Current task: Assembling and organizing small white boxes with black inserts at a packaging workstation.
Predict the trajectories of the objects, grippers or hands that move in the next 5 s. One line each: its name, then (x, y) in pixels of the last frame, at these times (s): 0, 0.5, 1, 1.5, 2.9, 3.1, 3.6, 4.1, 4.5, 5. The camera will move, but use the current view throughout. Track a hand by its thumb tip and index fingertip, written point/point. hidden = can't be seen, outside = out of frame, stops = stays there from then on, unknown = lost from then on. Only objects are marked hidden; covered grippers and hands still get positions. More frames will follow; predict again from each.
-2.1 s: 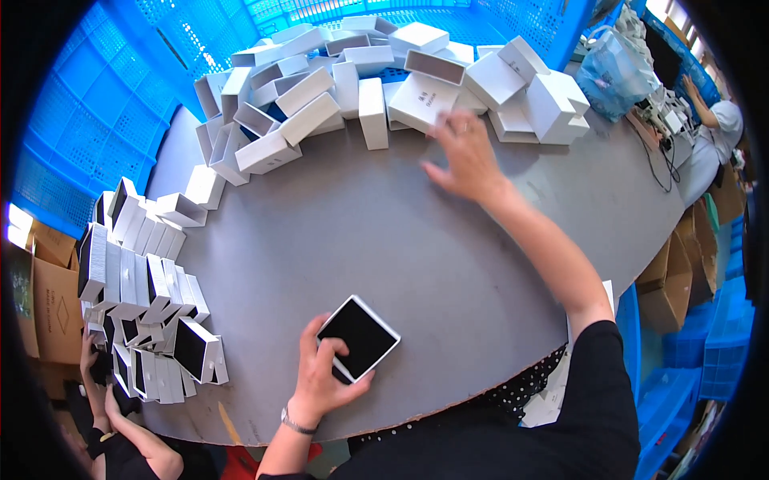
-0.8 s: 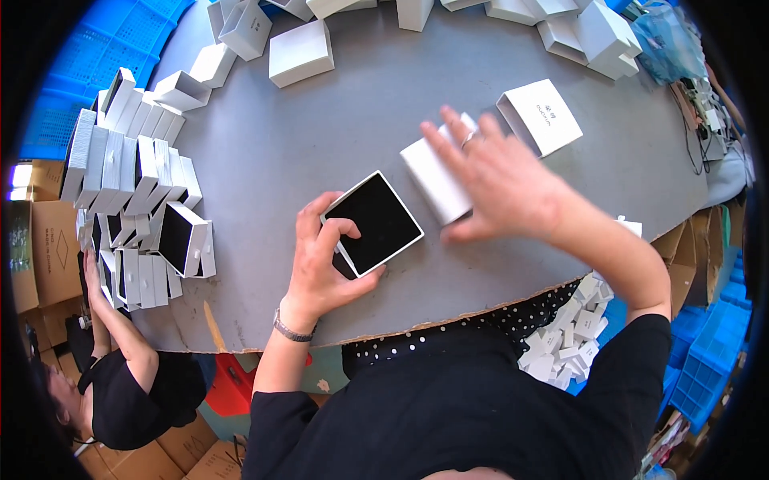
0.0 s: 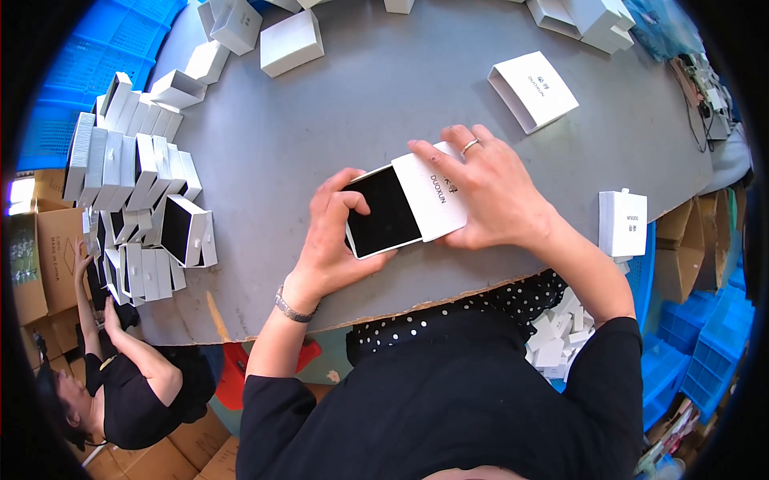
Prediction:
white printed box sleeve: (433, 192) (428, 222) (600, 218) hidden hidden hidden hidden hidden hidden hidden
white printed box sleeve: (532, 91) (532, 91) (532, 91) (446, 177) (620, 218) hidden hidden hidden hidden hidden
white tray with black insert: (183, 229) (183, 229) (213, 196) (380, 194) hidden hidden hidden hidden hidden hidden
white tray with black insert: (207, 241) (207, 241) (207, 241) (207, 241) (206, 218) (232, 207) (351, 163) (375, 183) (409, 224) (394, 218)
white printed box sleeve: (597, 14) (597, 14) (597, 14) (597, 14) (597, 14) (594, 7) (505, 120) (477, 176) (460, 207) (458, 198)
left hand: (386, 248)/(365, 206) (411, 208)/(375, 138) (245, 213)/(222, 206) (383, 242)/(376, 220) (226, 223)/(189, 212) (255, 228)/(223, 206) (352, 236)/(320, 160) (355, 238)/(376, 185) (403, 256)/(401, 205) (390, 218)/(356, 128)
right hand: (444, 222)/(418, 142) (439, 256)/(407, 179) (567, 134)/(547, 66) (458, 208)/(424, 134) (593, 105)/(626, 70) (581, 21)/(604, 11) (505, 170)/(510, 104) (493, 213)/(459, 172) (472, 232)/(446, 195) (470, 233)/(441, 199)

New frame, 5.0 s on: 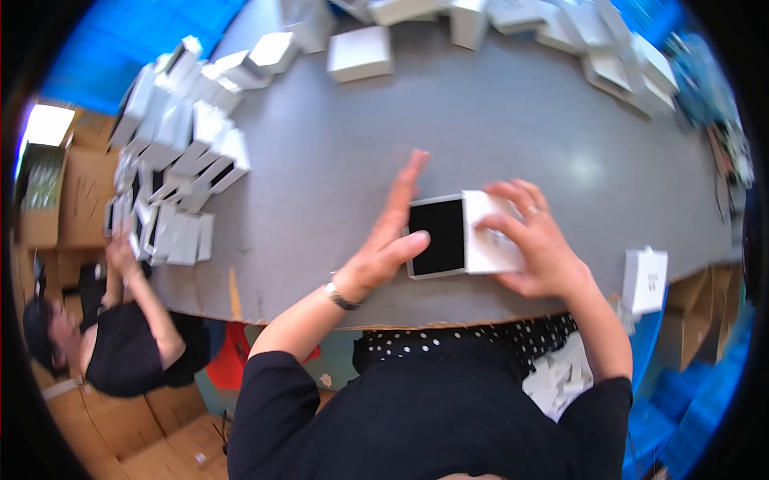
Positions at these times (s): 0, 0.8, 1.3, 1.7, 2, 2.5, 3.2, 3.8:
white printed box sleeve: (494, 232) (516, 243) hidden hidden hidden hidden hidden hidden
closed white box with pull tab: (645, 281) (645, 281) (654, 301) (652, 347) hidden hidden hidden hidden
stack of white trays with black inserts: (168, 130) (168, 130) (302, 76) (410, 71) (458, 105) (395, 163) hidden hidden
white tray with black insert: hidden hidden hidden hidden hidden (543, 44) (543, 44) (489, 206)
white printed box sleeve: hidden hidden hidden hidden hidden (593, 22) (593, 22) (567, 132)
left hand: (429, 236)/(414, 147) (273, 167)/(232, 141) (272, 113)/(235, 68) (400, 165)/(313, 54) (426, 148)/(455, 98) (290, 177)/(275, 141) (304, 197)/(289, 158) (453, 253)/(466, 205)
right hand: (497, 266)/(478, 230) (523, 278)/(522, 235) (639, 315)/(665, 291) (662, 336)/(682, 334) (620, 138)/(636, 98) (429, 160)/(426, 129) (573, 125)/(560, 93) (549, 178)/(552, 124)

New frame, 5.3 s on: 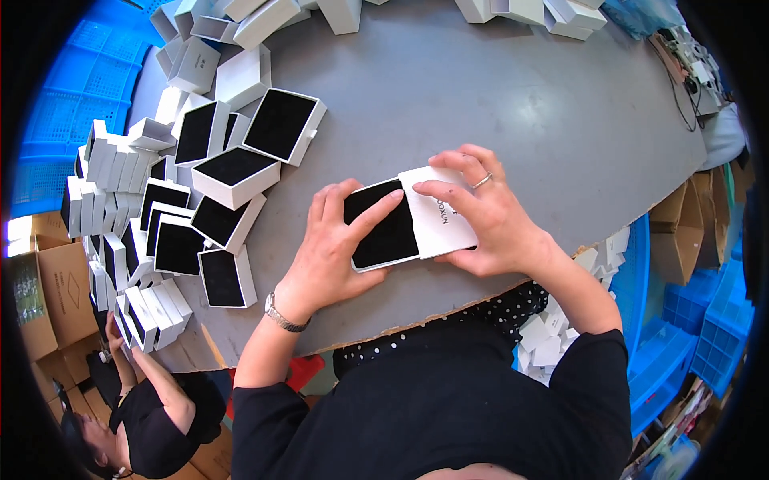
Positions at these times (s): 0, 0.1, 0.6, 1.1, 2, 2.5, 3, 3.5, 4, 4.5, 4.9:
white printed box sleeve: (439, 211) (441, 210) (446, 218) (447, 228) hidden hidden hidden hidden hidden hidden hidden
white tray with black insert: (284, 126) (284, 126) (284, 126) (284, 126) (334, 175) (425, 208) (408, 214) hidden hidden hidden hidden
white printed box sleeve: hidden hidden hidden hidden (530, 141) (480, 198) (462, 206) (549, 224) hidden hidden hidden
white tray with black insert: (237, 175) (237, 175) (237, 175) (237, 175) (237, 175) (237, 175) (237, 175) (237, 175) (358, 192) (331, 216) (345, 183)
white printed box sleeve: hidden hidden hidden hidden (401, 62) (401, 62) (401, 62) (401, 62) (378, 67) (454, 132) (440, 129)
left hand: (379, 261)/(393, 194) (379, 263)/(395, 197) (393, 259)/(386, 175) (421, 245)/(372, 138) (355, 222)/(329, 207) (410, 245)/(412, 210) (412, 244)/(406, 187) (303, 193)/(275, 147) (360, 244)/(354, 206) (354, 258)/(322, 218) (355, 224)/(331, 190)
right hand: (445, 245)/(421, 188) (444, 247)/(424, 189) (443, 250)/(421, 200) (448, 260)/(431, 211) (534, 137)/(520, 80) (481, 232)/(460, 160) (474, 240)/(438, 176) (545, 261)/(529, 197) (430, 89)/(370, 61) (457, 124)/(447, 107) (461, 165)/(425, 103)

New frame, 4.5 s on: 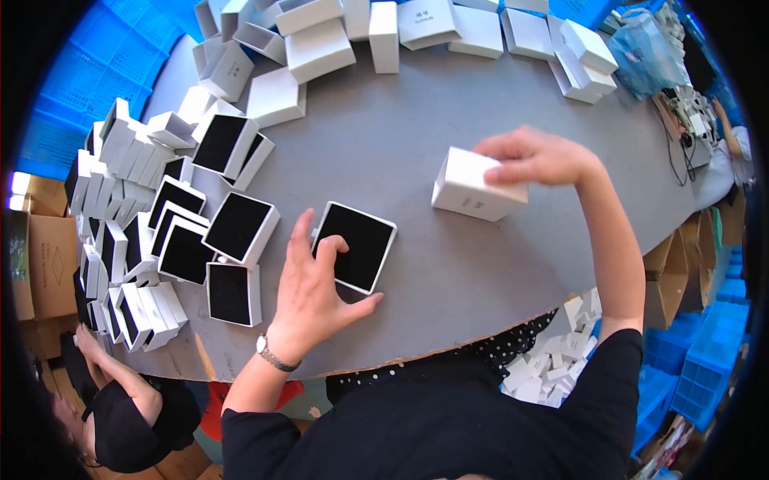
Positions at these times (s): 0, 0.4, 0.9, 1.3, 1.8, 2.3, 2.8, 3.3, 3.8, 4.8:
white tray with black insert: (353, 246) (370, 217) (384, 238) (381, 241) hidden hidden hidden hidden hidden hidden
white printed box sleeve: (478, 185) (463, 179) (446, 233) (439, 239) (560, 288) hidden hidden hidden hidden hidden
white tray with black insert: (240, 227) (240, 227) (240, 227) (240, 227) (241, 225) (341, 246) (353, 246) (343, 242) (354, 230) (355, 269)
white printed box sleeve: (427, 20) (427, 20) (427, 20) (427, 20) (427, 20) (418, 106) (445, 222) (448, 229) (443, 248) (392, 263)
left hand: (365, 287)/(341, 247) (369, 256)/(353, 221) (387, 274)/(375, 234) (391, 238)/(350, 173) (264, 245)/(234, 199) (359, 287)/(339, 219) (363, 293)/(348, 224) (348, 273)/(327, 220) (349, 278)/(353, 224) (387, 298)/(344, 204)
right hand: (479, 177)/(469, 159) (473, 213)/(450, 153) (459, 263)/(428, 219) (445, 268)/(420, 221) (526, 264)/(512, 207) (439, 138)/(424, 81) (447, 255)/(418, 202) (476, 273)/(445, 236) (456, 293)/(456, 252) (409, 290)/(373, 245)

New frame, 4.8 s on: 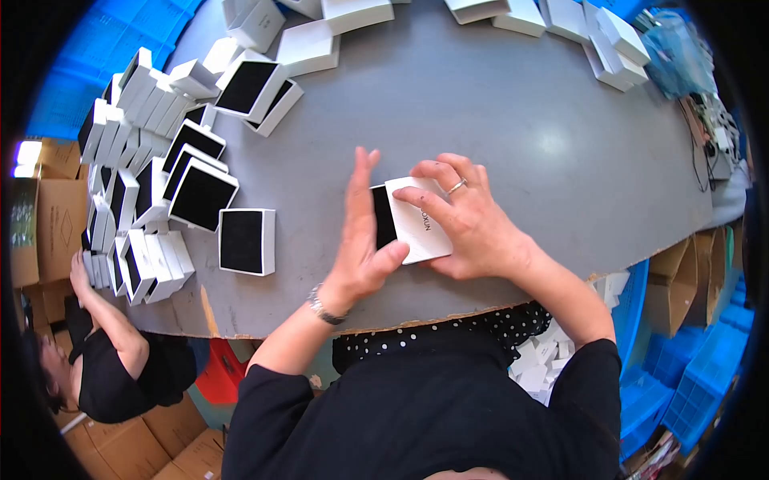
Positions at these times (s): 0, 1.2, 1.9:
white tray with black insert: (246, 241) (357, 175) (372, 199)
white printed box sleeve: (476, 8) (432, 136) (429, 187)
left hand: (413, 252)/(373, 153) (350, 221)/(336, 184) (374, 246)/(373, 194)
right hand: (432, 252)/(401, 198) (468, 180)/(426, 121) (437, 220)/(414, 161)

